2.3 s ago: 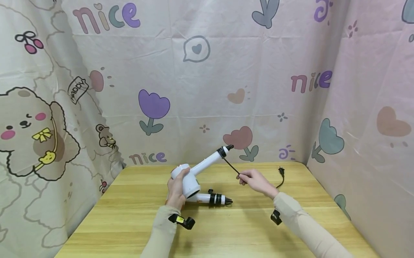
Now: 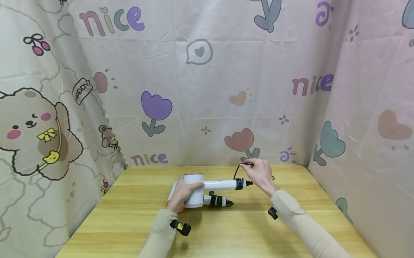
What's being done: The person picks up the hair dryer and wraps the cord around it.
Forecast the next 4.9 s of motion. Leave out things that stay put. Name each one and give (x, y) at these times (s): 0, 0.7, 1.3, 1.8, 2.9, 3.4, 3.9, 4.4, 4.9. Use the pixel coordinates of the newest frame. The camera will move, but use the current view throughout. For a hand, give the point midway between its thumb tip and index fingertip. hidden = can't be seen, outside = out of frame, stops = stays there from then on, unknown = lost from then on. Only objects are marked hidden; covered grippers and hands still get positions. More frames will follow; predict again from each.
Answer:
white hair dryer with black cord: (208, 186) (207, 181) (204, 174) (201, 172) (201, 172) (209, 186) (209, 188) (210, 188) (206, 178)
left hand: (194, 182) (189, 177) (186, 171) (183, 172) (187, 175) (196, 185) (193, 183) (194, 181) (189, 174)
right hand: (238, 165) (234, 169) (233, 172) (235, 173) (249, 183) (251, 161) (248, 149) (240, 150) (238, 156)

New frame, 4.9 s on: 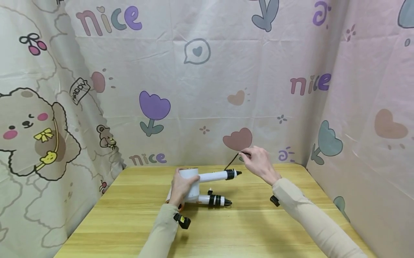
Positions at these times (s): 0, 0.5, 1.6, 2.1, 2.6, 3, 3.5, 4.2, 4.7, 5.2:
white hair dryer with black cord: (204, 178) (198, 167) (196, 166) (197, 167) (205, 174) (208, 181) (209, 186) (209, 183) (205, 176) (201, 169)
left hand: (187, 174) (177, 167) (177, 171) (182, 171) (189, 175) (194, 181) (194, 182) (191, 177) (186, 172) (182, 167)
right hand: (236, 155) (233, 166) (240, 183) (245, 186) (244, 178) (244, 161) (240, 156) (234, 158) (231, 165) (228, 170)

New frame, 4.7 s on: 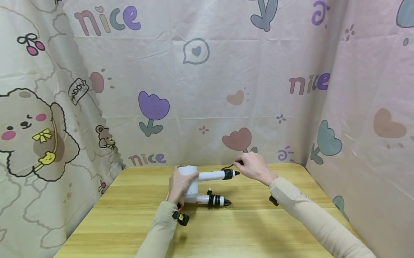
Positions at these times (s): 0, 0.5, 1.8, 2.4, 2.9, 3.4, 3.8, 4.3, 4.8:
white hair dryer with black cord: (204, 176) (200, 169) (208, 178) (214, 190) (220, 187) (228, 183) (239, 182) (240, 186) (244, 184)
left hand: (186, 172) (181, 167) (193, 177) (200, 181) (205, 178) (211, 176) (222, 176) (223, 175) (227, 176)
right hand: (231, 165) (228, 170) (236, 180) (238, 187) (239, 177) (242, 174) (246, 168) (247, 186) (251, 190)

